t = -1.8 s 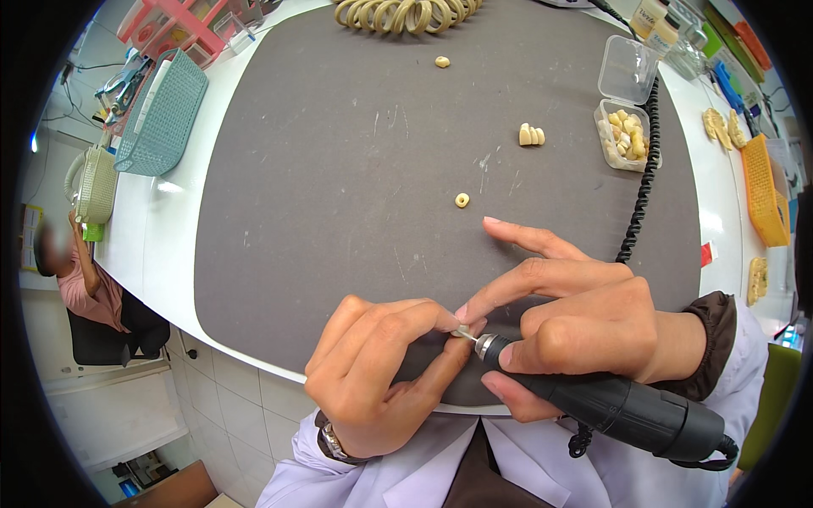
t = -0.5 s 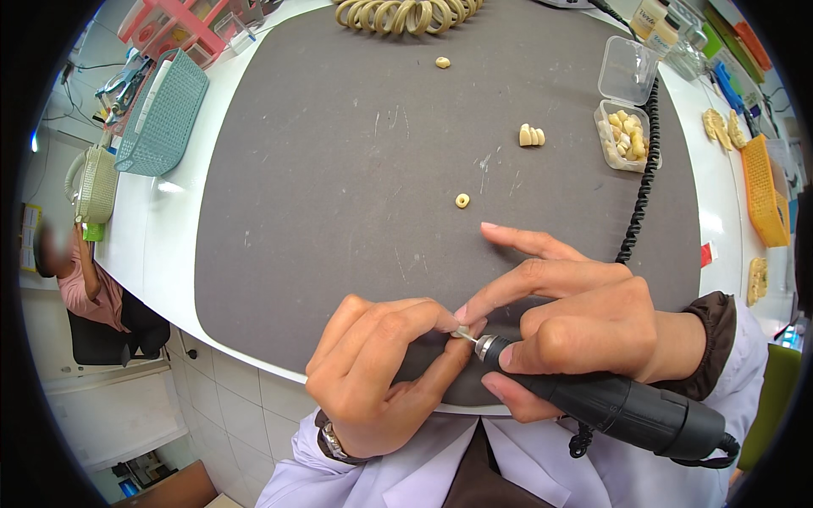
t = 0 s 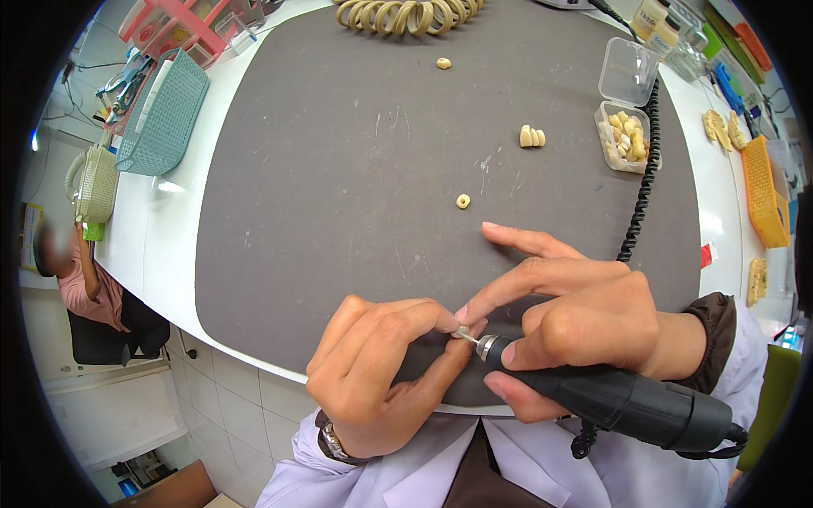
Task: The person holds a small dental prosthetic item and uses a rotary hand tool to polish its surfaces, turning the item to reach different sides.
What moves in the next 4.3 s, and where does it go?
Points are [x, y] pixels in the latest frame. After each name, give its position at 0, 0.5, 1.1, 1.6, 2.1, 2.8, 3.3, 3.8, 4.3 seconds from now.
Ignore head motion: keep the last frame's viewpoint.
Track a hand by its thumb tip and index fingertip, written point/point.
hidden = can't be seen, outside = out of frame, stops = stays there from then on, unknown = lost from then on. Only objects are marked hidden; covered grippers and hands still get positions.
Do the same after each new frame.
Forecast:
small ivory dental crown: [460, 333] [461, 333] [461, 330] [461, 329] [462, 330] [407, 319] [436, 342] [437, 349] [437, 350]
black rotary hand tool: [607, 395] [607, 398] [610, 399] [612, 398] [618, 393] [633, 364] [624, 401] [613, 409] [613, 409]
left hand: [450, 332]/[444, 321] [450, 332]/[445, 321] [451, 330]/[443, 320] [449, 330]/[446, 321] [455, 328]/[449, 317] [409, 325]/[424, 285] [431, 337]/[448, 342] [421, 344]/[440, 347] [424, 342]/[439, 346]
right hand: [491, 380]/[526, 371] [496, 378]/[528, 372] [499, 376]/[526, 370] [498, 372]/[528, 370] [505, 368]/[538, 358] [518, 343]/[567, 301] [499, 404]/[539, 384] [494, 399]/[530, 387] [493, 393]/[523, 384]

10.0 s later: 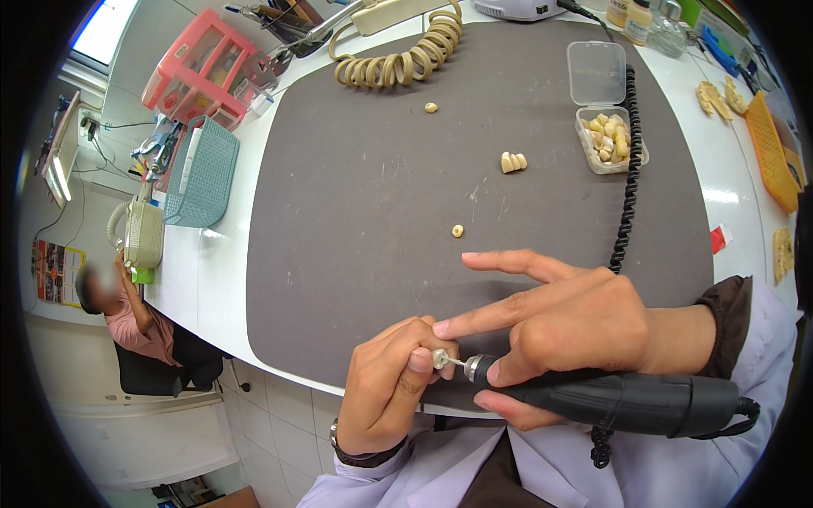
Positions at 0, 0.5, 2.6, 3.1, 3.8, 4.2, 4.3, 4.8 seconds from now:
right hand: [483, 397]/[491, 373] [487, 396]/[499, 373] [491, 399]/[526, 382] [496, 393]/[500, 367] [495, 388]/[535, 369] [496, 389]/[530, 374] stops

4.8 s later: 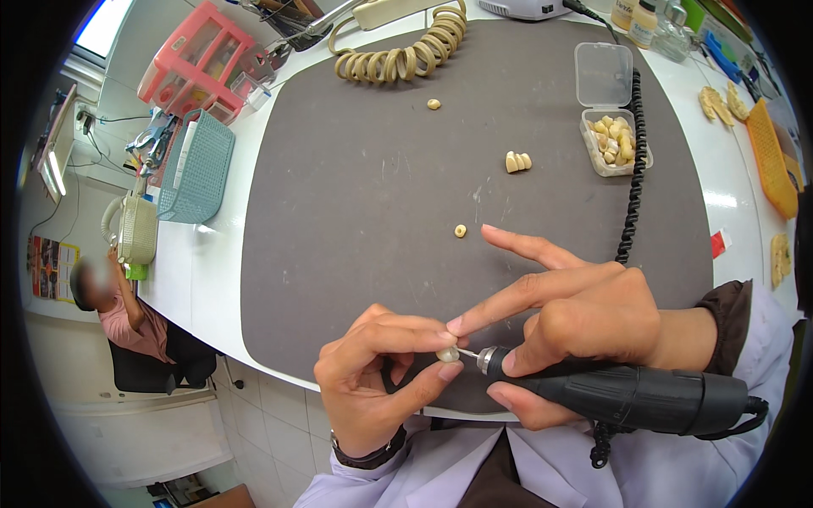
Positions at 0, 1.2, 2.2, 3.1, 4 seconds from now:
left hand: [463, 364]/[440, 339] [456, 353]/[444, 329] stops

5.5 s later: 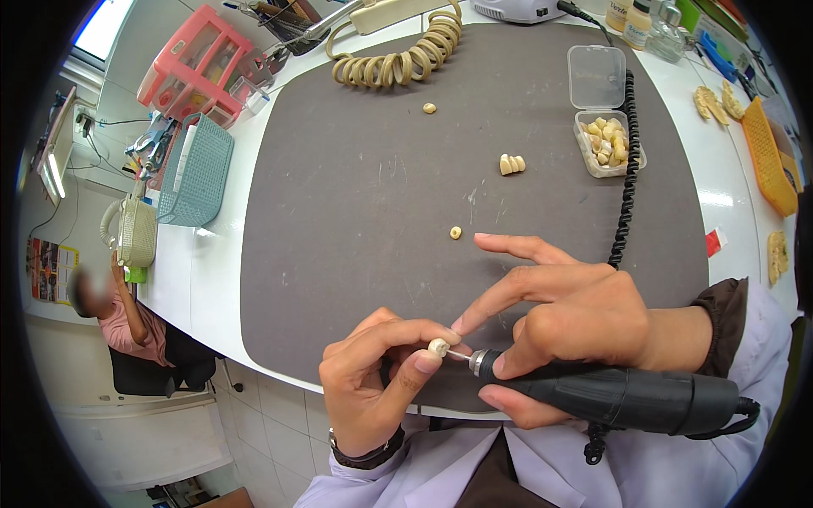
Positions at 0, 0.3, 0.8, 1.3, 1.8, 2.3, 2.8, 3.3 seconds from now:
right hand: [485, 398]/[510, 374] [483, 398]/[508, 380] [491, 394]/[490, 364] [486, 395]/[496, 370] [484, 397]/[492, 373] [481, 396]/[509, 382] stops

